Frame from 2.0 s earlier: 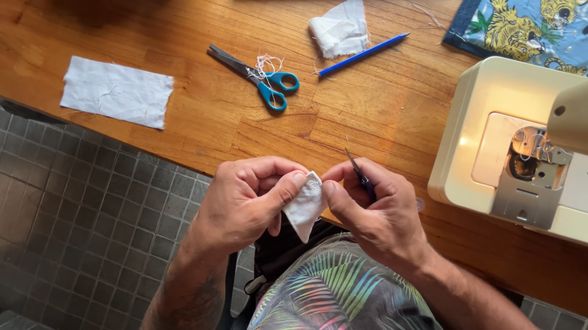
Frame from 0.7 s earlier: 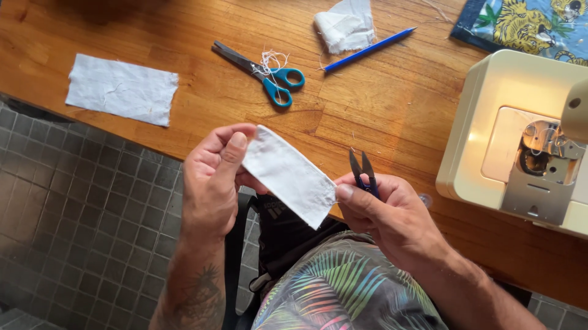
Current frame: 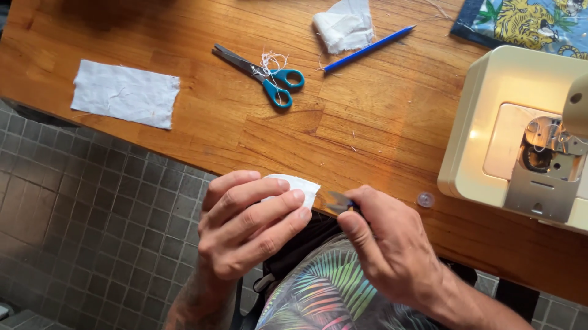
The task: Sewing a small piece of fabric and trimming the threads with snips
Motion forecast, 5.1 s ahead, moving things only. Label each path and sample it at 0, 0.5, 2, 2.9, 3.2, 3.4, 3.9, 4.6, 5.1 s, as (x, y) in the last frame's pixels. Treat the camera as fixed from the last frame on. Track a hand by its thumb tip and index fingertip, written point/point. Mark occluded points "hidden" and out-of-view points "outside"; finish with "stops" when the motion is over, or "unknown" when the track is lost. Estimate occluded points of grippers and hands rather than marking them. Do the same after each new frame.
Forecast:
small stitched white fabric piece: (292, 191) (292, 196) (314, 211) (317, 229) (321, 222) (324, 224) (326, 218) (318, 201) (326, 228)
dark blue thread snips: (347, 204) (340, 212) (375, 185) (340, 193) (339, 195) (341, 196) (340, 191) (374, 175) (381, 167)
left hand: (298, 216)/(310, 215) (302, 223)/(312, 225) (313, 201)/(300, 170) (322, 202)/(321, 187) (326, 202)/(326, 194) (326, 203)/(327, 193) (327, 192)/(330, 188) (307, 175)/(310, 175) (301, 167)/(310, 176)
right hand: (348, 218)/(340, 207) (341, 231)/(343, 220) (344, 190)/(343, 203) (335, 210)/(340, 199) (338, 212)/(338, 203) (338, 213)/(340, 206) (338, 204)/(341, 204) (339, 180)/(339, 186) (357, 166)/(345, 162)

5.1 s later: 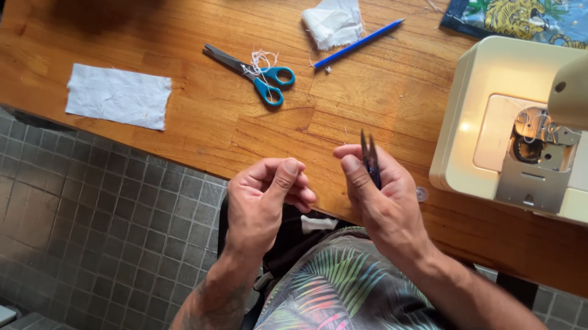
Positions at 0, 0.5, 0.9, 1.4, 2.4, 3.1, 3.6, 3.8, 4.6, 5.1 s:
small stitched white fabric piece: (318, 224) (318, 233) (298, 225) (296, 200) (298, 178) (302, 179) (304, 179) (307, 180) stops
dark blue thread snips: (371, 161) (390, 175) (374, 195) (368, 210) (326, 188) (331, 185) (337, 185) stops
left hand: (292, 164)/(301, 173) (316, 246)/(326, 230) (289, 215)/(289, 219) (274, 171)/(278, 170) (287, 183)/(302, 179) (296, 191)/(309, 183) (298, 192)/(310, 184) (299, 194)/(312, 186) (304, 195)/(315, 186) (304, 196)/(316, 186)
right hand: (347, 161)/(335, 157) (367, 177)/(352, 175) (355, 200)/(335, 197) (334, 227)/(336, 229) (322, 206)/(337, 194) (328, 202)/(341, 193) (334, 200)/(348, 193) (332, 200)/(345, 194) (333, 201)/(346, 192) (334, 201)/(341, 190)

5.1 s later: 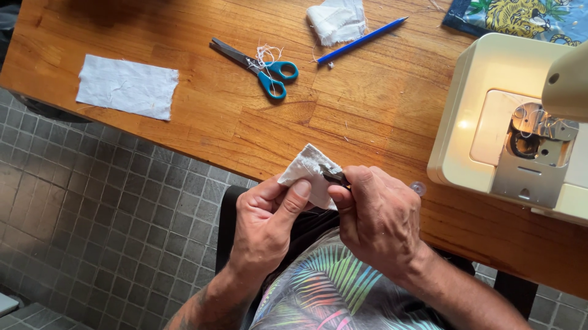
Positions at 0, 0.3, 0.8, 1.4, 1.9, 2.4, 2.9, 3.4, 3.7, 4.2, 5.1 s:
small stitched white fabric piece: (312, 172) (313, 173) (313, 174) (317, 173) (315, 171) (307, 168) (264, 147) (294, 134) (293, 136) (287, 136) (287, 136)
dark blue thread snips: (337, 178) (338, 179) (338, 180) (340, 177) (347, 174) (366, 141) (355, 151) (390, 170) (329, 176) stops
left hand: (305, 187)/(318, 178) (309, 189)/(319, 177) (305, 185)/(315, 172) (314, 188)/(325, 178) (307, 182)/(318, 171) (295, 173)/(306, 162) (240, 138)/(245, 133) (264, 155)/(267, 132) (289, 179)/(280, 141) (279, 194)/(265, 141) (258, 145)/(217, 87)
right hand: (334, 192)/(342, 182) (336, 194)/(343, 185) (336, 195)/(345, 187) (338, 190)/(349, 188) (346, 189)/(354, 181) (337, 143)/(324, 151) (328, 156)/(331, 167) (371, 159)/(363, 151) (339, 173)/(327, 149) (331, 174)/(324, 138) (331, 178)/(326, 135)

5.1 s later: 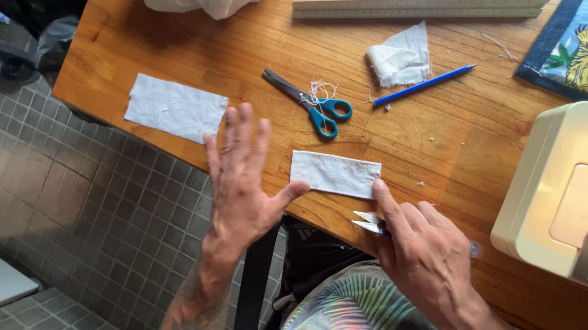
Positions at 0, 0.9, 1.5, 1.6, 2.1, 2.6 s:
dark blue thread snips: (378, 225) (369, 223) (369, 226) (370, 226) (411, 175) (417, 218)
left hand: (307, 183)/(271, 120) (298, 178)/(305, 150) (292, 173)/(301, 145) (291, 173)/(301, 145) (296, 175)/(291, 135) (260, 213)/(249, 167)
right hand: (378, 222)/(379, 180) (337, 231)/(371, 166) (340, 233)/(370, 172) (341, 231)/(371, 171) (416, 198)/(427, 157) (434, 261)/(447, 214)

